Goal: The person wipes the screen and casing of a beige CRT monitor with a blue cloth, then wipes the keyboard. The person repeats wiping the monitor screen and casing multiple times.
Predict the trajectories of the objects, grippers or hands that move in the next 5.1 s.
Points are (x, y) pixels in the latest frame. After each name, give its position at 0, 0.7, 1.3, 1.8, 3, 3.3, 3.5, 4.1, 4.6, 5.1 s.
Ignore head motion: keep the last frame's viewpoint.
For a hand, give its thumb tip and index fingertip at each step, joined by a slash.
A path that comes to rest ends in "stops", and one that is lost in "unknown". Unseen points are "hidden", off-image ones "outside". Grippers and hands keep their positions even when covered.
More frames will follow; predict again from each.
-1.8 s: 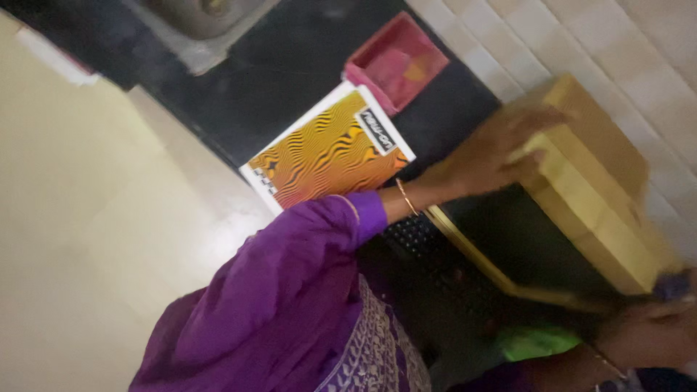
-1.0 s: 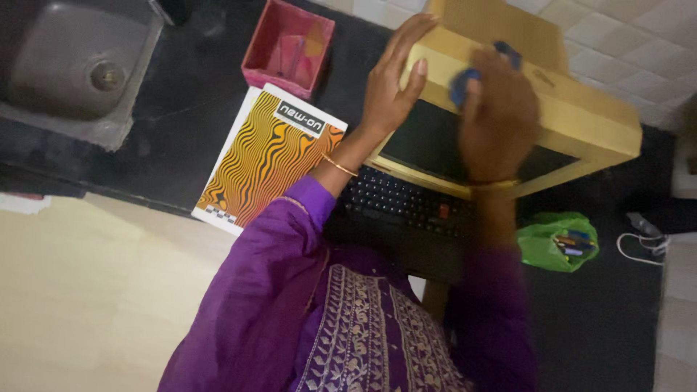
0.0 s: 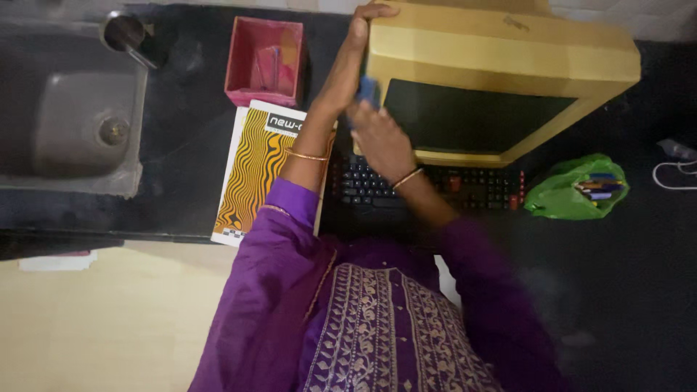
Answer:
blue checked cloth: (368, 96) (380, 125) (388, 146) (569, 114) (539, 138) (605, 30) outside (629, 31) outside (623, 22)
left hand: (360, 23)/(393, 17) (384, 30)/(384, 6) (386, 28)/(386, 5) (392, 33)/(393, 7) (394, 29)/outside (393, 32)/outside (390, 32)/outside (398, 27)/outside stops
right hand: (353, 132)/(352, 104) (434, 144)/(480, 120) (383, 174)/(388, 141) (477, 135)/(536, 111) (471, 138)/(519, 124) (536, 79)/(576, 35) (436, 42)/outside (621, 58)/(613, 30) (400, 35)/outside (625, 47)/(609, 24)

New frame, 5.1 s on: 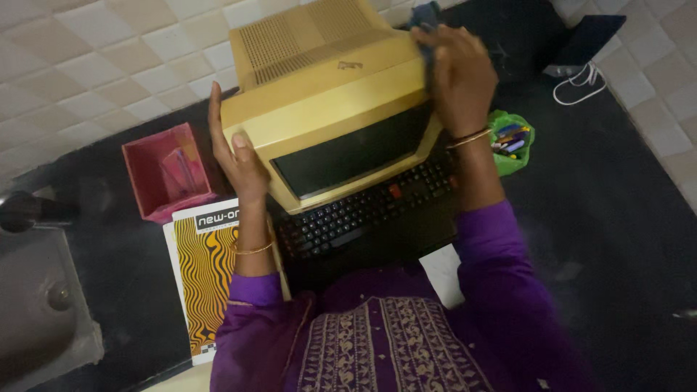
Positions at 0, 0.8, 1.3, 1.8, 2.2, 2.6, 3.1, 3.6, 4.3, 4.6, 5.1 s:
blue checked cloth: (427, 30) (406, 179) (332, 207) (310, 215) (420, 171) (340, 205) (322, 213) (396, 175) (384, 183) (403, 189) hidden
left hand: (237, 132)/(213, 87) (235, 133)/(216, 91) (238, 135)/(219, 94) (240, 133)/(220, 92) (234, 138)/(216, 95) (237, 139)/(219, 97) (238, 140)/(221, 99) (235, 139)/(218, 100) (320, 197)/(262, 188) (358, 264)/(347, 223) (359, 265)/(346, 226)
right hand: (439, 50)/(420, 35) (400, 170)/(403, 161) (337, 200)/(333, 196) (319, 209)/(313, 201) (419, 169)/(420, 167) (344, 207)/(347, 199) (325, 215)/(320, 207) (395, 176)/(393, 170) (387, 190)/(381, 183) (404, 199)/(403, 186) (347, 225)/(350, 196)

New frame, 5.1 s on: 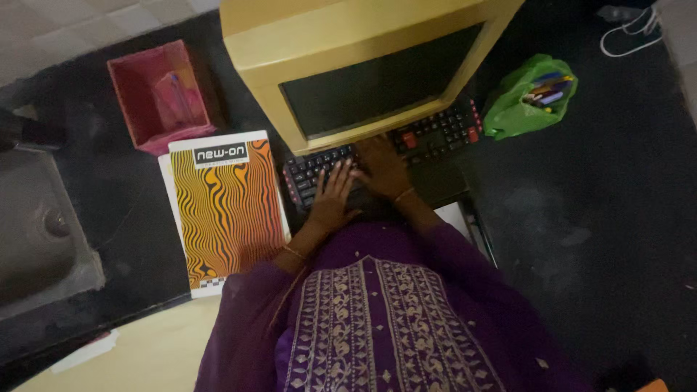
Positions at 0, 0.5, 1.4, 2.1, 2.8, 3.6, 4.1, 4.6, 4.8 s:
blue checked cloth: hidden hidden hidden (444, 134) (455, 128) (316, 178) (445, 142) (353, 149) (370, 139)
left hand: (361, 212)/(352, 170) (362, 210)/(355, 168) (363, 212)/(355, 170) (362, 210)/(353, 169) (352, 223)/(330, 183) (338, 203)/(303, 180) (368, 191)/(360, 159) (367, 179)/(357, 159) (365, 176)/(358, 155)
right hand: (353, 170)/(360, 138) (401, 149)/(412, 120) (393, 150)/(382, 129) (442, 160)/(442, 139) (441, 151)/(444, 129) (348, 200)/(322, 191) (446, 162)/(440, 140) (374, 169)/(356, 153) (384, 144)/(373, 133)

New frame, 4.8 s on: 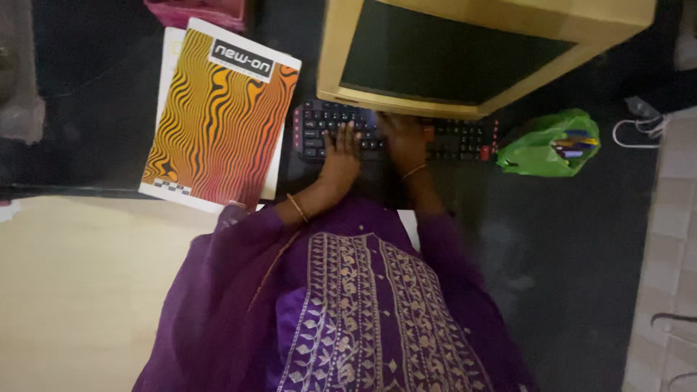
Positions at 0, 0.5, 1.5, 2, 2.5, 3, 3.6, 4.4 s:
blue checked cloth: (376, 121) (416, 124) (505, 132) (387, 133) (508, 109) (336, 108) (359, 75) outside
left hand: (354, 155)/(356, 132) (360, 163)/(360, 132) (363, 172)/(361, 133) (362, 165)/(363, 134) (364, 179)/(365, 136) (364, 153)/(358, 140) (335, 102)/(335, 61) outside
right hand: (387, 132)/(381, 116) (461, 141)/(462, 122) (484, 152)/(501, 135) (400, 161)/(393, 145) (504, 124)/(506, 112) (355, 146)/(343, 128) (445, 186)/(436, 176) outside

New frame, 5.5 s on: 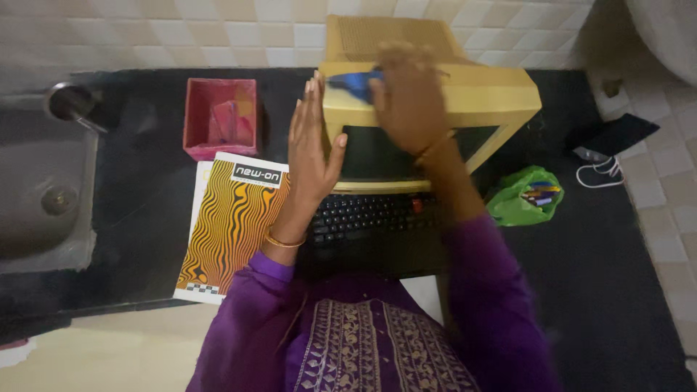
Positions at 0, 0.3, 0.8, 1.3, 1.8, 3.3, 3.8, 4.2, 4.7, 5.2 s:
blue checked cloth: (362, 84) (351, 91) (359, 91) (306, 157) (321, 111) (310, 138) (313, 149) (309, 85) (309, 114) (411, 93)
left hand: (345, 132)/(315, 84) (361, 123)/(341, 75) (361, 100)/(354, 87) (318, 169)/(308, 149) (328, 142)/(315, 112) (313, 150)/(319, 145) (348, 185)/(316, 150) (311, 110)/(311, 95) (353, 166)/(316, 118) (450, 139)/(421, 59)
right hand: (377, 79)/(385, 50) (352, 100)/(356, 47) (459, 90)/(456, 65) (453, 81)/(453, 65) (452, 84)/(450, 68) (461, 81)/(457, 66) (455, 77)/(455, 63) (464, 80)/(460, 65) (466, 76)/(460, 64) (469, 67)/(461, 55)

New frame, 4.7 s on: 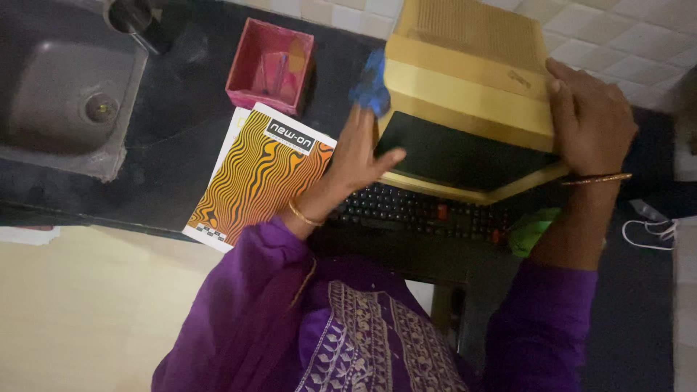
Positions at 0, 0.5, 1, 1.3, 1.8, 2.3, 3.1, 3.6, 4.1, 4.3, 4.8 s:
blue checked cloth: (372, 85) (493, 89) (500, 82) (534, 57) (506, 47) (540, 36) (478, 75) (504, 94) (509, 112) (498, 119) (518, 94)
left hand: (404, 152)/(377, 90) (519, 150)/(515, 53) (464, 98)/(461, 66) (458, 88)/(453, 69) (443, 33)/(438, 48) (403, 29)/(391, 42) (368, 75)/(371, 66) (410, 81)/(417, 73) (533, 84)/(525, 69) (536, 71)/(535, 48) (532, 21)/outside
right hand: (559, 85)/(554, 70) (567, 76)/(559, 60) (522, 101)/(535, 54) (574, 41)/(574, 39) (568, 40)/(588, 12) (679, 49)/(681, 38) (590, 105)/(602, 102) (607, 76)/(600, 76) (560, 72)/(611, 23) (520, 103)/(570, 41) (512, 142)/(511, 118)

